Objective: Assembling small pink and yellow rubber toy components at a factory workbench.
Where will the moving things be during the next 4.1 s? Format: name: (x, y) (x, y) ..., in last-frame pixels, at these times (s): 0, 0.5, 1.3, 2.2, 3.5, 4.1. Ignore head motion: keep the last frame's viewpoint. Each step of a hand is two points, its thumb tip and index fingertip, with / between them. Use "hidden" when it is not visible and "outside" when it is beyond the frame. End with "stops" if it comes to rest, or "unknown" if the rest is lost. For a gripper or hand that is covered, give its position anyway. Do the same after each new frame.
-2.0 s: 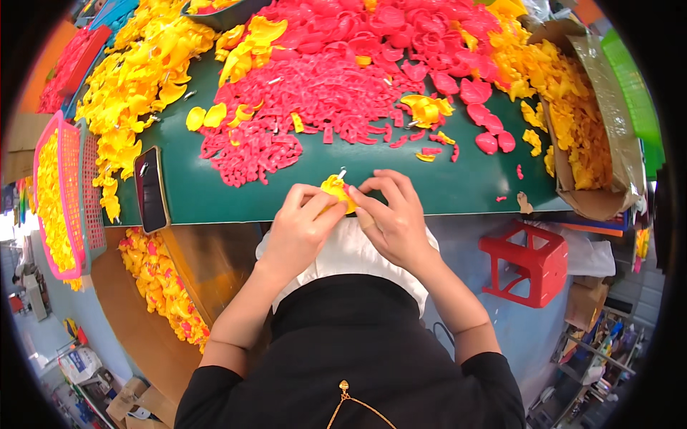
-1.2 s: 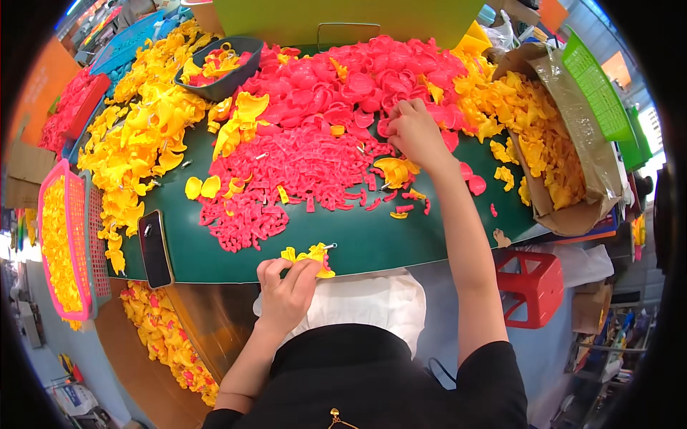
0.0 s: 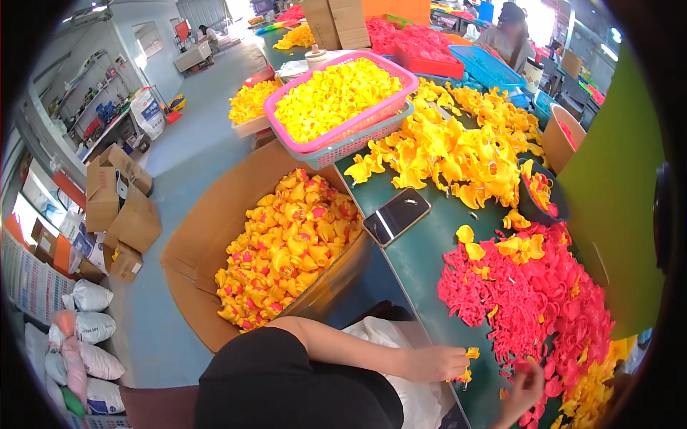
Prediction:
yellow toy body half with metal pin: (467, 366) (459, 360) (459, 360) (464, 358) (406, 390) (447, 406)
pink oval shell piece: (523, 367) (477, 366) (467, 365) (466, 368) (415, 389) (435, 404)
left hand: (450, 375)/(453, 372) (434, 367)/(451, 365) (439, 369)/(454, 370) (439, 371)/(455, 372) (414, 382)/(418, 380) (451, 395)/(456, 403)
right hand: (527, 369)/(531, 361) (479, 369)/(485, 366) (467, 365)/(474, 369) (466, 373)/(478, 366) (411, 396)/(425, 390) (549, 396)/(563, 386)

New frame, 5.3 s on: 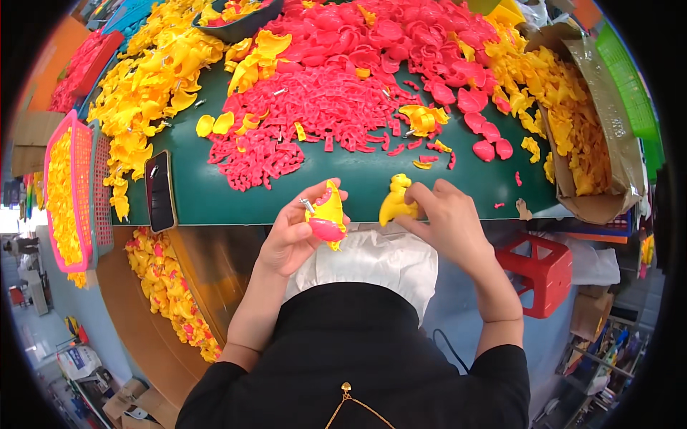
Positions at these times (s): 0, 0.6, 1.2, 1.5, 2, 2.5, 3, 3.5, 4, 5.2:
yellow toy body half with metal pin: (327, 211) (327, 205) (342, 202) (349, 214) (340, 225) (325, 219) (328, 211) (301, 204) (323, 180) (350, 172)
pink oval shell piece: (325, 230) (326, 224) (346, 211) (357, 204) (341, 212) (325, 204) (328, 197) (301, 191) (335, 165) hidden
plain yellow toy body half: (397, 202) (385, 182) (364, 202) (356, 190) (343, 198) (331, 195) (337, 192) (306, 184) (324, 160) (348, 158)
left hand: (307, 229)/(333, 180) (308, 223)/(330, 171) (350, 234)/(343, 165) (349, 217)/(329, 166) (348, 244)/(329, 195) (338, 236)/(308, 199) (341, 226)/(315, 190) (317, 216)/(291, 185) (346, 190)/(329, 154) (360, 192)/(343, 152)
right hand: (399, 214)/(416, 204) (397, 205)/(381, 170) (350, 230)/(359, 179) (344, 235)/(353, 178) (360, 235)/(364, 194) (431, 126)/(436, 113) (429, 129)/(437, 114) (356, 189)/(357, 169) (352, 187)/(356, 169) (380, 168)/(383, 158)

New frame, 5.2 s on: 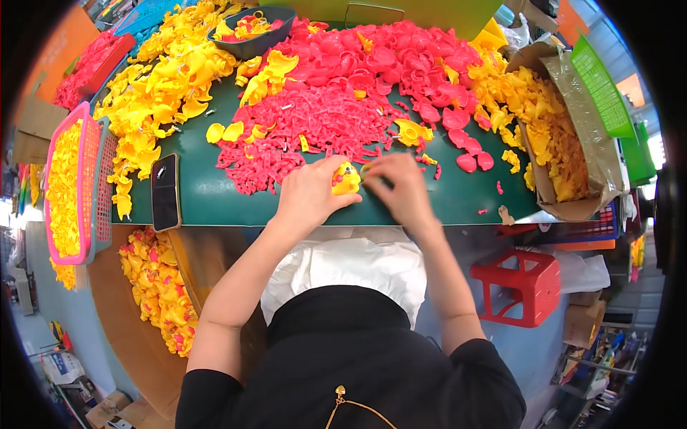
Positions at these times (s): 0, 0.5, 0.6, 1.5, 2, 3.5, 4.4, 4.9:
yellow toy body half with metal pin: (345, 182) (153, 286) hidden hidden hidden hidden hidden hidden
small yellow ring: (360, 94) (360, 94) (360, 94) (359, 113) (330, 184) (325, 189) (332, 187) (336, 173)
small yellow ring: hidden hidden hidden hidden hidden (381, 99) (311, 190) (319, 183)
left hand: (354, 200)/(339, 164) (162, 286)/(139, 275) (163, 277)/(141, 261) (351, 120)/(349, 116) (338, 183)/(342, 148) (375, 99)/(378, 92) (313, 195)/(305, 192) (262, 146)/(258, 139)
right hand: (372, 179)/(375, 170) (413, 142)/(417, 138) (416, 140)/(419, 132) (381, 194)/(386, 188) (361, 99)/(365, 95) (411, 166)/(406, 155) (348, 200)/(340, 181) (326, 141)/(321, 129)

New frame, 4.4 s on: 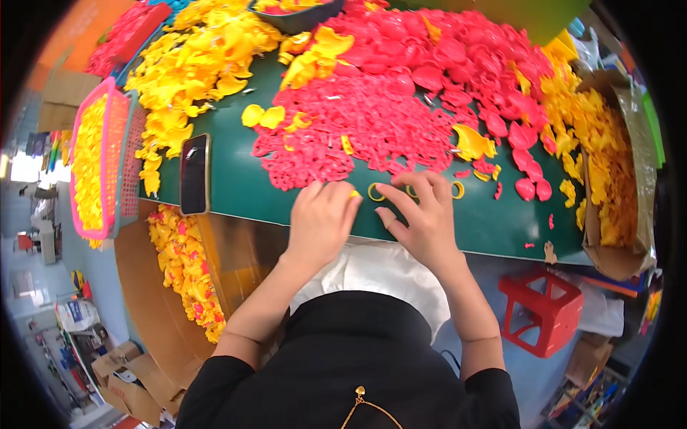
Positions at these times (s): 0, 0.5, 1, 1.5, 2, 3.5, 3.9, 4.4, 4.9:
small yellow ring: (377, 192) (385, 180) stops
yellow toy body half with metal pin: (299, 70) (299, 70) (295, 63) (258, 140) (335, 212) (353, 232) (398, 229) stops
pink oval shell piece: hidden hidden hidden hidden hidden hidden (440, 198) (406, 225) (403, 223)
yellow oval piece: (273, 117) (273, 117) (273, 117) (280, 97) (326, 82) hidden hidden hidden hidden
left hand: (355, 199)/(346, 194) (302, 138)/(297, 129) (300, 53)/(300, 42) (254, 117)/(251, 106) (331, 201)/(320, 182) (346, 250)/(353, 239) (387, 250)/(396, 237) (382, 256)/(397, 240) (381, 255)/(399, 238)
right hand: (392, 209)/(388, 190) (377, 142)/(373, 128) (339, 102)/(330, 97) (296, 93)/(296, 86) (353, 68)/(354, 55) (306, 71)/(297, 63) (447, 188)/(446, 181) (413, 225)/(418, 220) (415, 229)/(421, 224)

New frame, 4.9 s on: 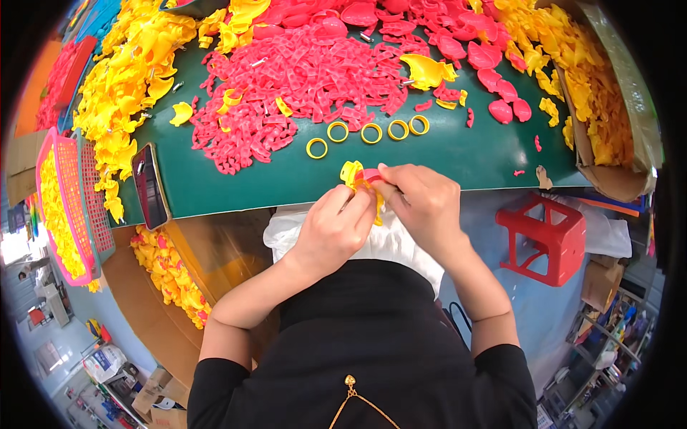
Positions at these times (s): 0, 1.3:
yellow toy body half with metal pin: (361, 184) (391, 173)
pink oval shell piece: (370, 176) (383, 159)
left hand: (356, 216)/(370, 194) (388, 198)/(396, 184)
right hand: (386, 180)/(390, 173) (409, 174)/(415, 169)

